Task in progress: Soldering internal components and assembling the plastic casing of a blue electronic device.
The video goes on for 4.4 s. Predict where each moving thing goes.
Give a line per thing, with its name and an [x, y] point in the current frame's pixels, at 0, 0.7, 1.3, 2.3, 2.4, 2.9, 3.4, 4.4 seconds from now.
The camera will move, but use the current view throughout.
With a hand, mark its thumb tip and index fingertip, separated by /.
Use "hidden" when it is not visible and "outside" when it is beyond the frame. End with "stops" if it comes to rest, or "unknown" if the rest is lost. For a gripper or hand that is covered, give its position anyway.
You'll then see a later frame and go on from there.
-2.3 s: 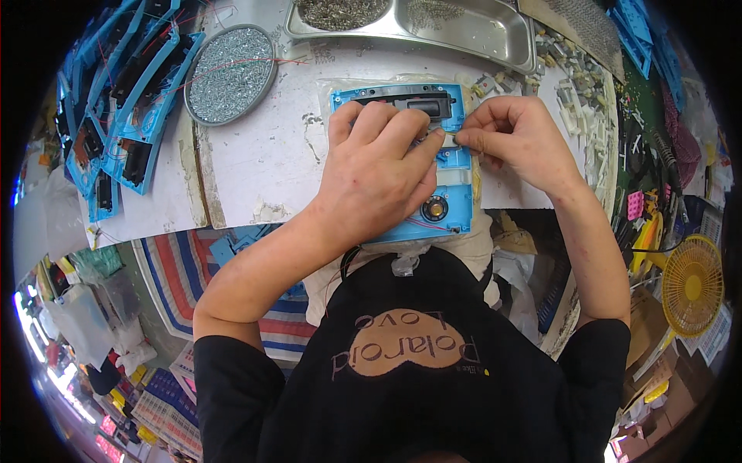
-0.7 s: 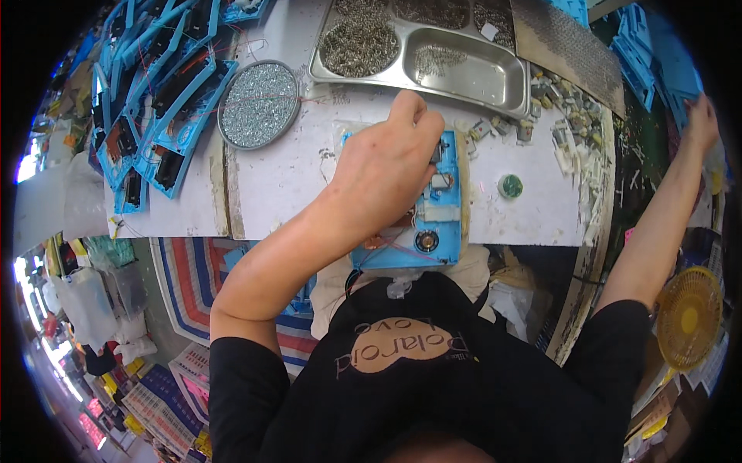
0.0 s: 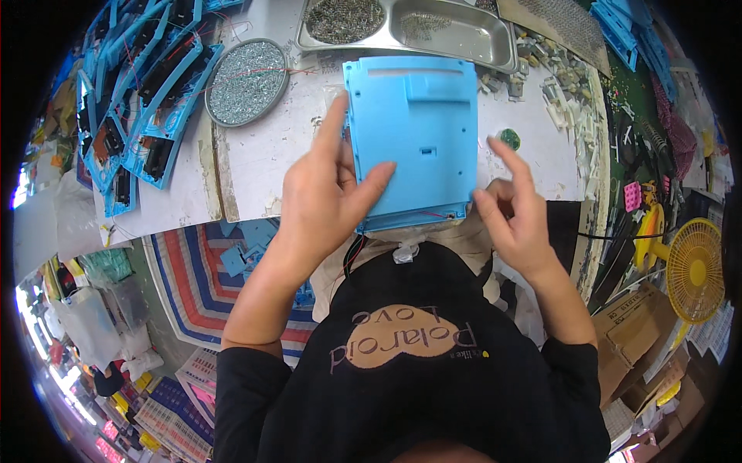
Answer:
blue plastic back cover: [412, 137] [399, 156] stops
left hand: [383, 167]/[338, 99] [368, 189]/[337, 146] [239, 100]/[232, 97] [256, 103]/[255, 106] [267, 108]/[266, 110] [342, 125]/[329, 133] [346, 128]/[336, 124] [428, 85]/[420, 81]
right hand: [476, 193]/[489, 140] [452, 195]/[445, 145] [459, 178]/[441, 141] [298, 70]/[300, 62] [320, 71]/[321, 63] [457, 137]/[460, 128] [475, 139]/[478, 128] [488, 145]/[492, 134]

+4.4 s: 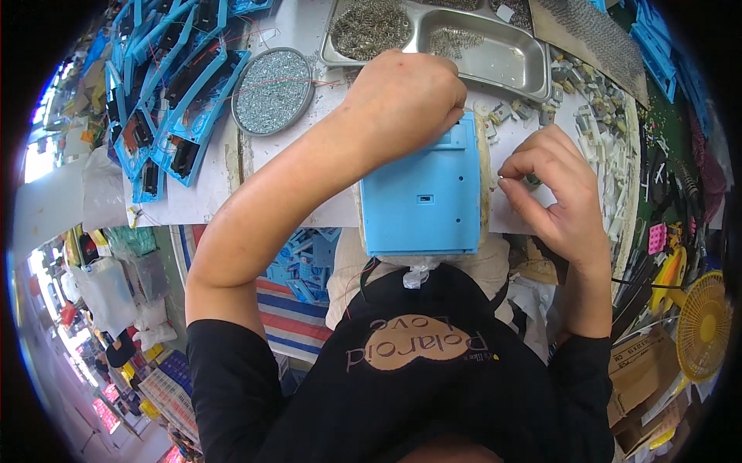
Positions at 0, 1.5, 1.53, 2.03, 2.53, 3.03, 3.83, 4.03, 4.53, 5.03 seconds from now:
gray electric screwdriver: hidden hidden hidden hidden hidden hidden [581, 300] [593, 302] [545, 348] [591, 282]
left hand: [454, 110]/[447, 104] [431, 229]/[432, 223] [436, 228]/[438, 222] [448, 234]/[457, 219] [265, 102]/[255, 102] [265, 97]/[260, 95] [442, 234]/[444, 224] [419, 206]/[414, 195] [433, 219]/[409, 217] [435, 222]/[415, 217]
right hand: [508, 183]/[512, 172] [474, 181]/[468, 165] [472, 181]/[466, 165] [464, 192]/[460, 160] unknown

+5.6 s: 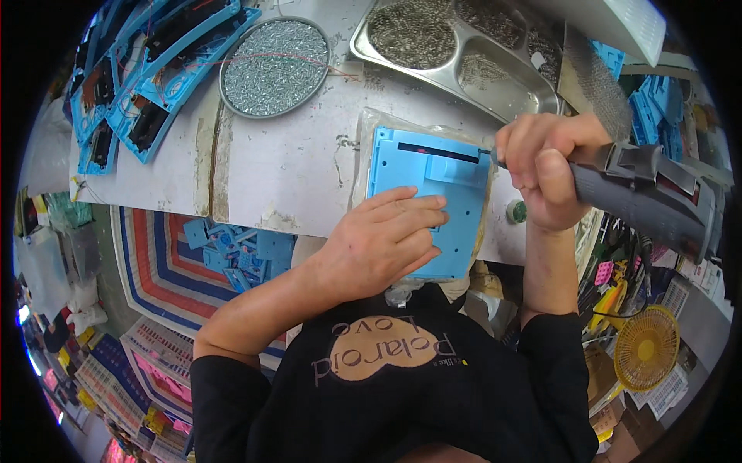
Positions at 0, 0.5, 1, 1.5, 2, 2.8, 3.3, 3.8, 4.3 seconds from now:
gray electric screwdriver: [614, 185] [625, 295] [583, 225] [515, 84] [509, 85] [506, 93] [544, 123] [554, 267] [522, 328]
left hand: [430, 250]/[416, 241] [426, 235]/[427, 224] [360, 164]/[352, 139] [284, 84]/[279, 79] [288, 75]/[281, 79] [369, 148]/[363, 139] [395, 230]/[394, 227] [387, 214]/[387, 208] [331, 151]/[322, 135]
right hand: [528, 153]/[552, 147] [614, 362]/[618, 286] [562, 235]/[533, 182] [402, 84]/[418, 63] [444, 87]/[435, 43] [438, 95]/[433, 53] [426, 99]/[443, 96] [501, 267]/[474, 178] [473, 378]/[473, 260]

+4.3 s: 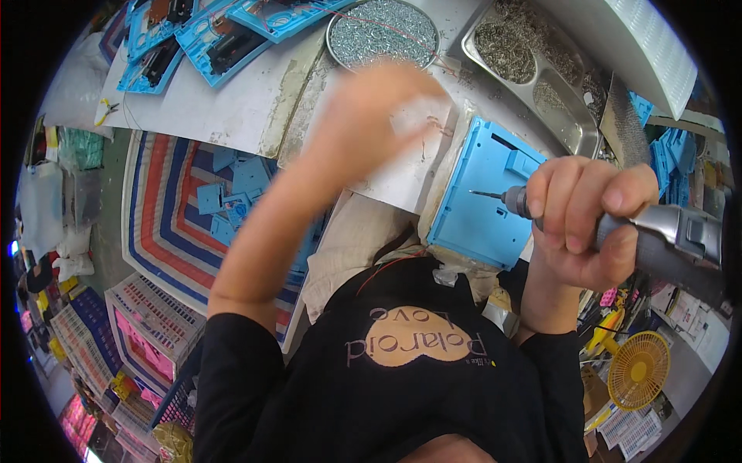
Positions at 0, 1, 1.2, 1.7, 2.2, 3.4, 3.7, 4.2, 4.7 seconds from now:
blue plastic back cover: [487, 194] [487, 194] [487, 194] [487, 194] [487, 194] [487, 194] [487, 194] [487, 194] [255, 242]
gray electric screwdriver: [643, 231] [622, 255] [626, 293] [600, 318] [562, 308] [655, 261] [646, 278] [663, 295] [692, 200]
left hand: [435, 127]/[433, 110] [433, 125]/[406, 117] [450, 226]/[445, 215] [444, 251]/[440, 240] [427, 251]/[477, 212] [484, 222]/[507, 207] [484, 223]/[510, 209] [490, 155]/[512, 130] [271, 253]/[261, 248]
right hand: [618, 274]/[611, 199] [561, 277]/[572, 221] [607, 331]/[604, 271] [558, 354]/[560, 286] [469, 301]/[489, 268] [633, 237]/[633, 216] [619, 240]/[613, 234] [666, 307]/[673, 272] [675, 176]/[673, 160]

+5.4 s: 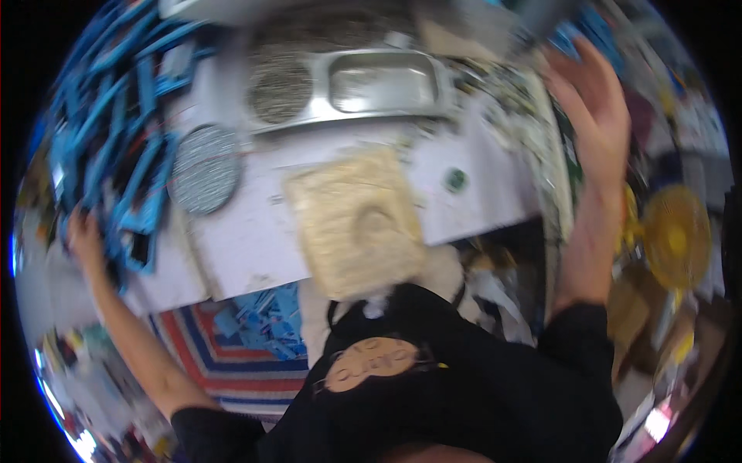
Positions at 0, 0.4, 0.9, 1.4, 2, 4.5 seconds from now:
blue device housing with brown circuit board: hidden [118, 130] [89, 139] [373, 224] [365, 207] [363, 221]
left hand: [92, 206]/[83, 200] [102, 166]/[94, 160] [83, 190]/[75, 196] [372, 310]/[367, 291] [350, 290]/[342, 287] [343, 298]/[340, 287]
right hand: [559, 86]/[570, 47] [554, 152]/[552, 128] [433, 213]/[410, 182] [400, 196]/[390, 212] [440, 268]/[453, 256] [470, 54]/[463, 42]

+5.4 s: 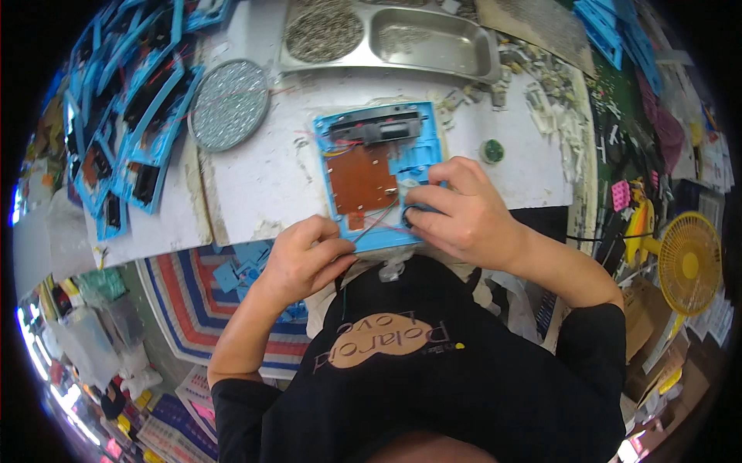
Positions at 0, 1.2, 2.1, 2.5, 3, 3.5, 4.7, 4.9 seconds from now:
white plastic latch piece: hidden [541, 166] [485, 146] [468, 226] [499, 245] [499, 203] [409, 189] [414, 190]
small metal spring: hidden [415, 90] [418, 193] [418, 227] [467, 258] [468, 198] hidden hidden
left hand: [350, 260]/[349, 247] [408, 98]/[400, 89] [388, 168]/[403, 158] [405, 227]/[417, 224] [418, 209]/[425, 191] [420, 195]/[419, 185] [394, 215]/[394, 206] [389, 218]/[391, 210]
right hand: [426, 230]/[423, 216] [532, 170]/[533, 149] [478, 145]/[469, 109] [473, 246]/[464, 215] [499, 264]/[489, 235] [502, 223]/[497, 194] [436, 206]/[429, 190] [541, 128]/[540, 110]

